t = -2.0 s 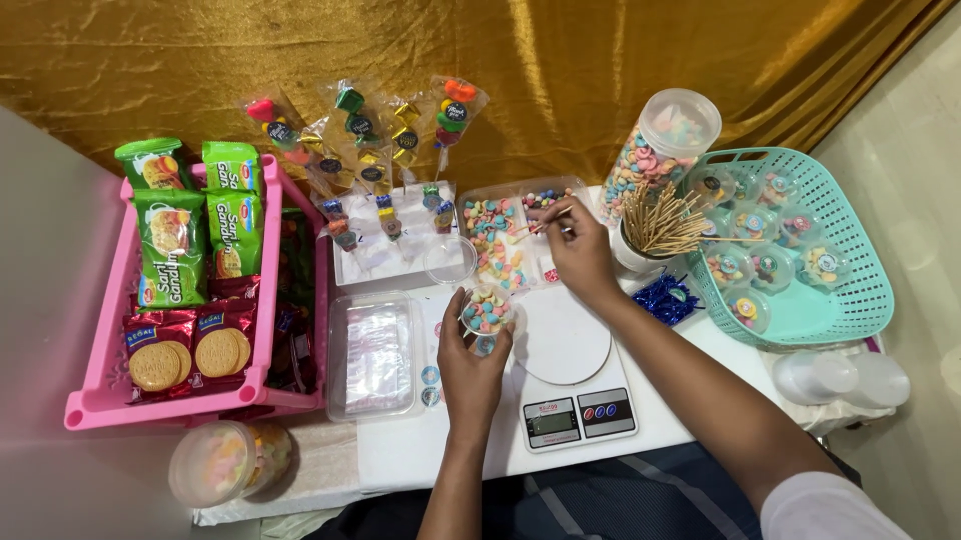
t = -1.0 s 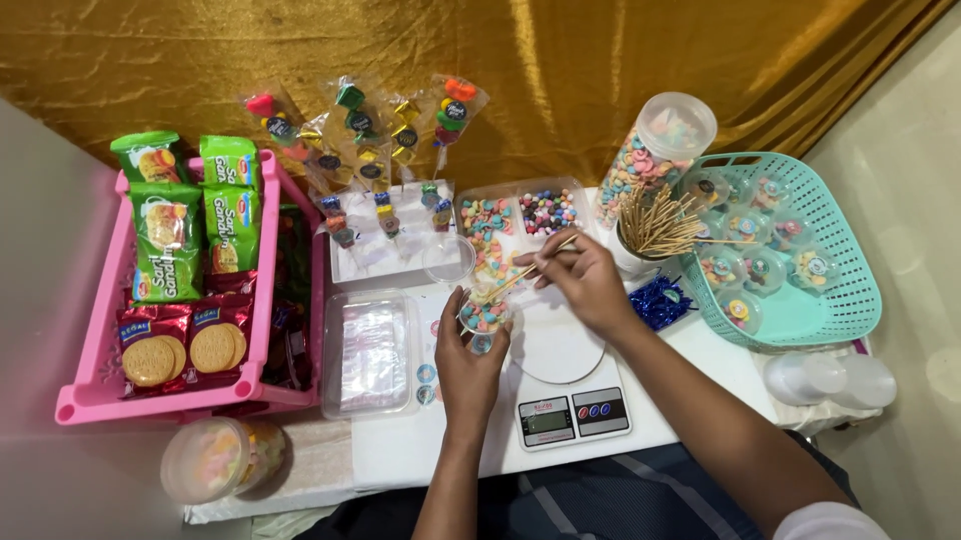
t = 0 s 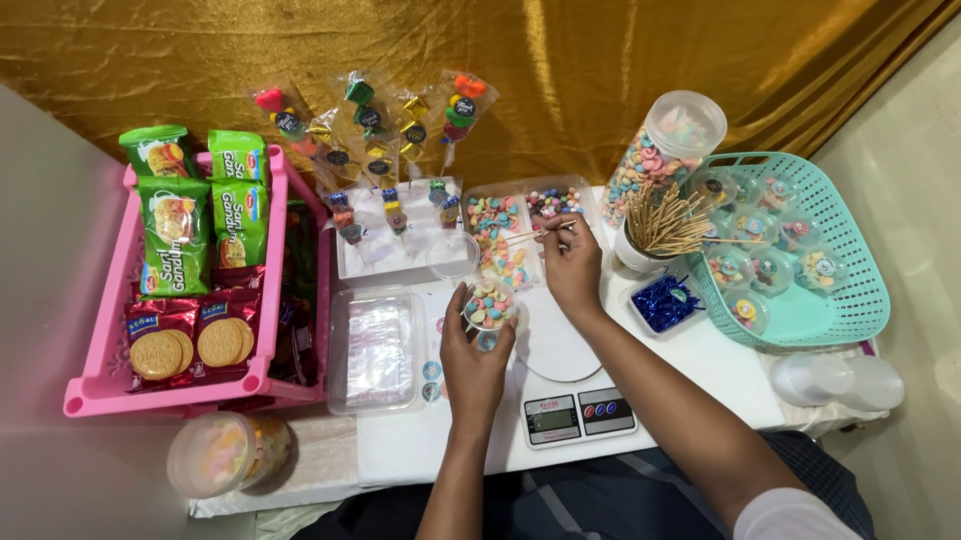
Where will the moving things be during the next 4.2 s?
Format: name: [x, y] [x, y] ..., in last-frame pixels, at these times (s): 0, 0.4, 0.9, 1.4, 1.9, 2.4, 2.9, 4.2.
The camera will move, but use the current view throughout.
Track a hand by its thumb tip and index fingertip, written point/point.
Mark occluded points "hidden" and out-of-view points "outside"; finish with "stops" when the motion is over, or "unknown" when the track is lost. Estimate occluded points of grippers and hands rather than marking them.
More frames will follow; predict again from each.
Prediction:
small clear candy cup with hinged lid: [488, 307] [488, 309] [491, 309] [488, 306] [466, 308] [469, 305] [470, 305] [477, 306]
pair of thin wooden sticks: [538, 234] [544, 234] [545, 270] [558, 239] [539, 249] [526, 245] [555, 235] [546, 204]
left hand: [516, 325]/[461, 286] [517, 325]/[462, 286] [521, 325]/[466, 286] [513, 322]/[458, 285] [493, 318]/[434, 288] [496, 316]/[436, 287] [498, 319]/[439, 289] [504, 319]/[447, 286]
right hand: [547, 236]/[545, 231] [553, 234]/[554, 232] [536, 273]/[543, 268] [566, 238]/[569, 235] [533, 253]/[531, 255] [528, 246]/[526, 247] [568, 227]/[580, 225] [549, 202]/[553, 202]

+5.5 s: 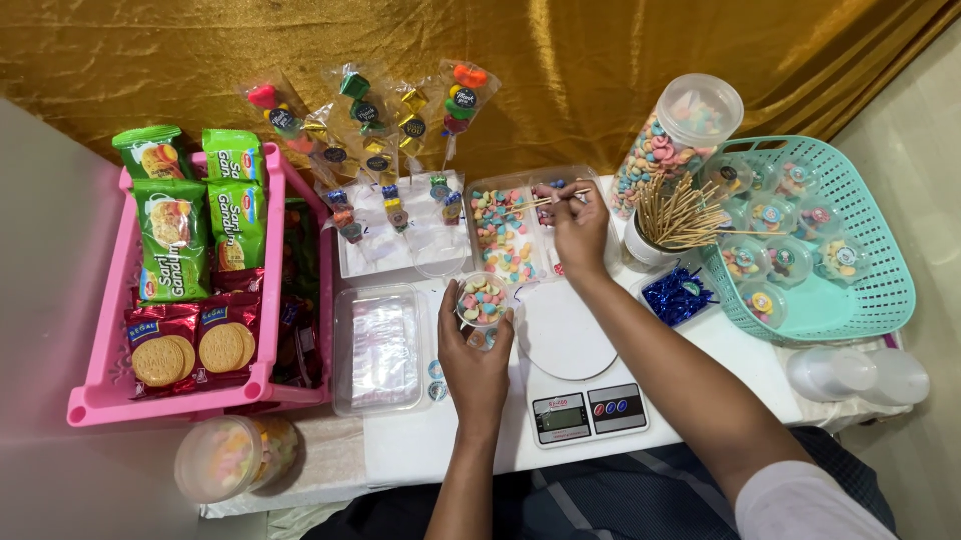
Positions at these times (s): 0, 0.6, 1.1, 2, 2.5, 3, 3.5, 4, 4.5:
small clear candy cup with hinged lid: [482, 301] [492, 305] [493, 306] [542, 328] [566, 338] [547, 355] [556, 366] [564, 374] [556, 377]
pair of thin wooden sticks: [550, 199] [554, 272] [549, 234] [521, 254] stops
left hand: [513, 317]/[454, 284] [516, 323]/[460, 282] [517, 326]/[459, 283] [562, 357]/[497, 297] [557, 339]/[530, 300] [522, 321]/[536, 332] [530, 330]/[542, 332] [547, 338]/[549, 343] [532, 335]/[541, 349]
right hand: [555, 196]/[562, 194] [552, 273]/[555, 273] [560, 234]/[552, 226] [601, 283]/[556, 270] [577, 331]/[576, 301] [553, 346]/[554, 312] [545, 345]/[536, 342] [559, 343]/[560, 365] [550, 349]/[552, 368]

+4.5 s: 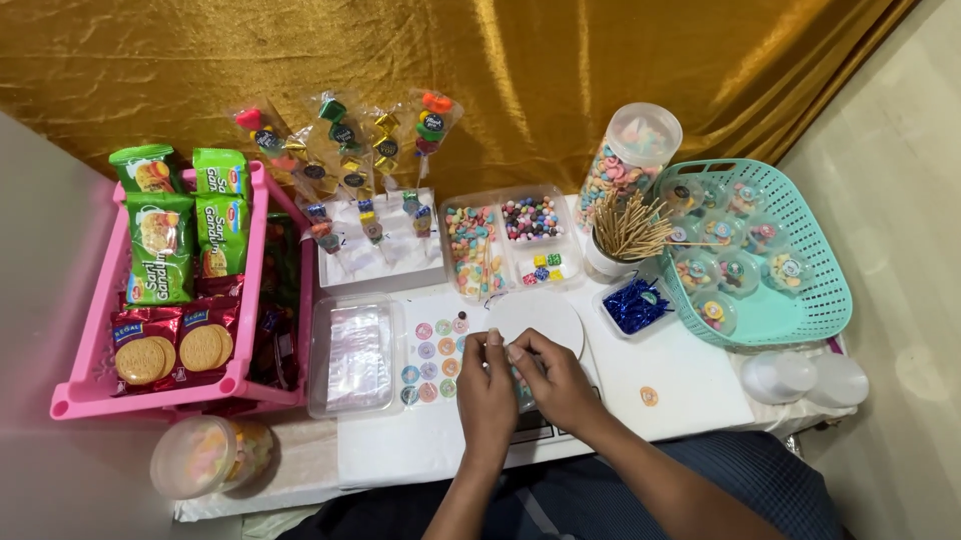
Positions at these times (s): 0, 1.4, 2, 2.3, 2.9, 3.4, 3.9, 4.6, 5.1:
left hand: [494, 337]/[504, 351] [506, 337]/[522, 348] [507, 339]/[517, 350] [507, 337]/[520, 349] [508, 339]/[508, 354] [503, 357]/[505, 358] [495, 363]/[507, 352] [499, 344]/[509, 359] [504, 345]/[507, 350]
right hand: [510, 351]/[514, 369] [526, 339]/[531, 365] [528, 339]/[531, 366] [528, 340]/[531, 365] [516, 343]/[515, 357] [522, 352]/[517, 358] [520, 351]/[517, 361] [530, 341]/[530, 371] [528, 341]/[531, 365]

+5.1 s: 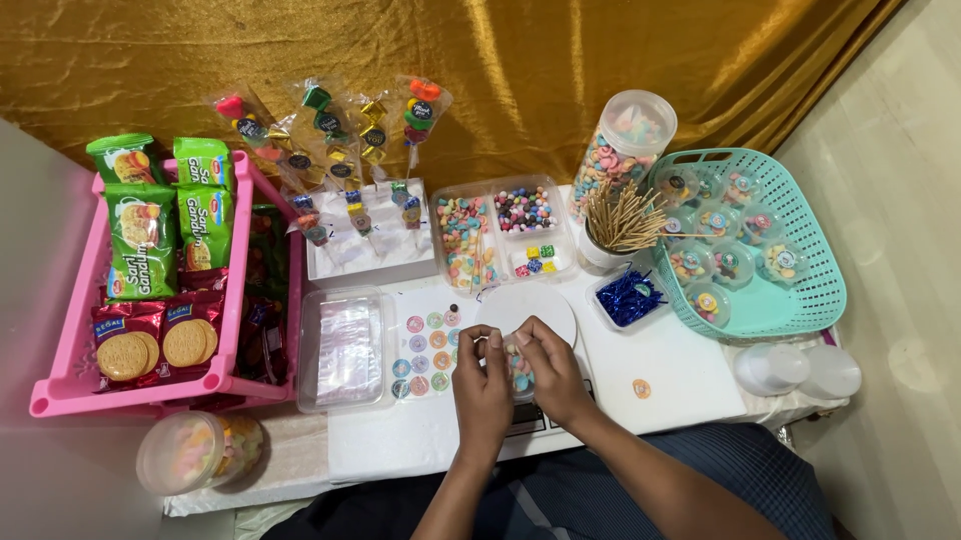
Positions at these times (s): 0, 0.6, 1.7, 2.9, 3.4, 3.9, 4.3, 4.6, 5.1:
small clear candy cup with hinged lid: [517, 368] [520, 368] [484, 323] [494, 327] [474, 318] [508, 331] [544, 315] [533, 323] [530, 325]
left hand: [496, 337]/[499, 342] [494, 334]/[511, 339] [450, 316]/[461, 317] [461, 318]/[473, 320] [443, 319]/[450, 319] [480, 321]/[485, 320] [466, 319]/[468, 315] [430, 318]/[432, 314] [419, 319]/[422, 315]
right hand: [520, 333]/[523, 357] [543, 325]/[520, 351] [559, 396]/[580, 401] [576, 324]/[577, 340] [599, 292]/[598, 309] [530, 371]/[528, 295] [536, 353]/[540, 283] [526, 355]/[524, 295] [566, 335]/[577, 281]

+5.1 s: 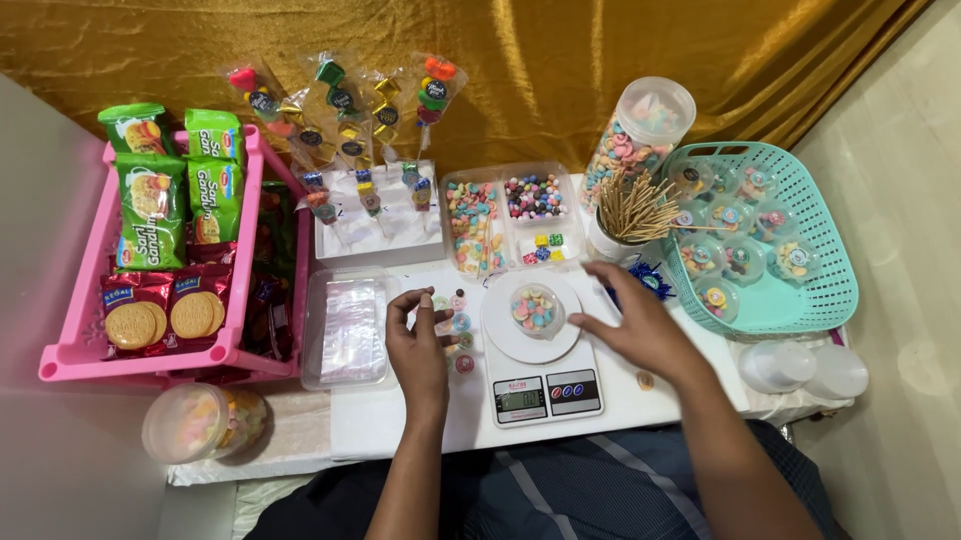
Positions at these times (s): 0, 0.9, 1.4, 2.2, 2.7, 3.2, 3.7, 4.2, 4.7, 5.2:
round orange sticker: [644, 380] [644, 380] [644, 380] [644, 380] [644, 380] [644, 380] [643, 380] [570, 285] [539, 289] [535, 302]
left hand: [424, 300]/[427, 296] [401, 302]/[404, 297] [395, 303]/[398, 298] [383, 303]/[383, 297] [393, 302]/[394, 296] [393, 302]/[395, 297] [395, 303]/[398, 297] [487, 315]/[484, 304] [540, 346]/[547, 313] [541, 351]/[552, 317]
right hand: [572, 322]/[585, 268] [564, 387]/[580, 394] [570, 379]/[579, 389] [663, 355]/[649, 340] [631, 390]/[625, 367] [647, 385]/[631, 363] [648, 378]/[626, 362] [576, 275]/[589, 259] [540, 288]/[551, 264] [538, 303]/[536, 293]

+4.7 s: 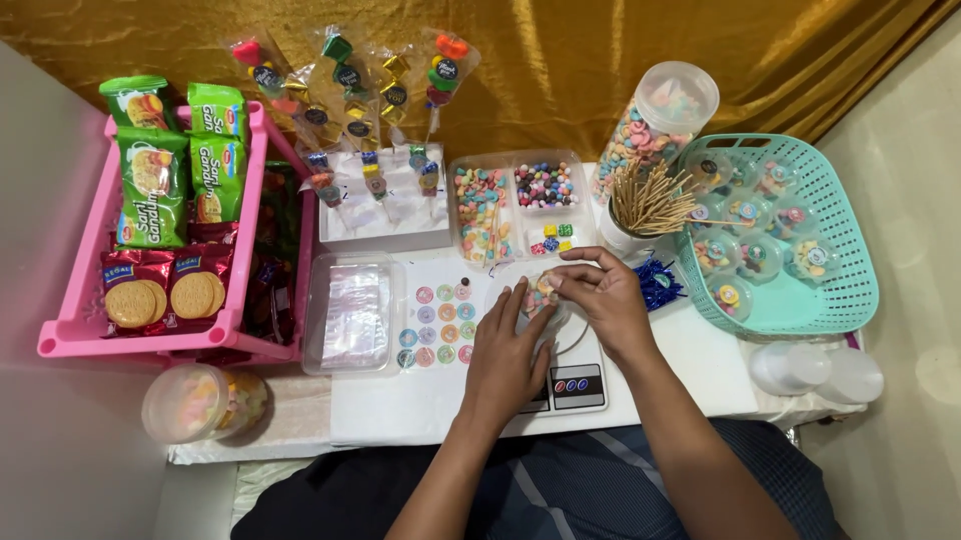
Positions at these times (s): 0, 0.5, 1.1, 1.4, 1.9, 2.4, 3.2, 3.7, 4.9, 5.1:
round orange sticker: [548, 280] [543, 294] stops
left hand: [547, 340]/[554, 306] [547, 344]/[560, 310] [547, 345]/[561, 311] [546, 345]/[560, 312] [547, 348]/[561, 321] [544, 344]/[560, 320] [548, 350]/[559, 321] [552, 357]/[562, 318] stops
right hand: [549, 280]/[561, 255] [546, 295]/[544, 284] [544, 296]/[540, 286] [543, 296]/[540, 284] [544, 304]/[556, 279] [550, 300]/[546, 277] [548, 302]/[543, 280] [542, 294]/[542, 280] [542, 292]/[541, 277] [541, 314]/[542, 285]

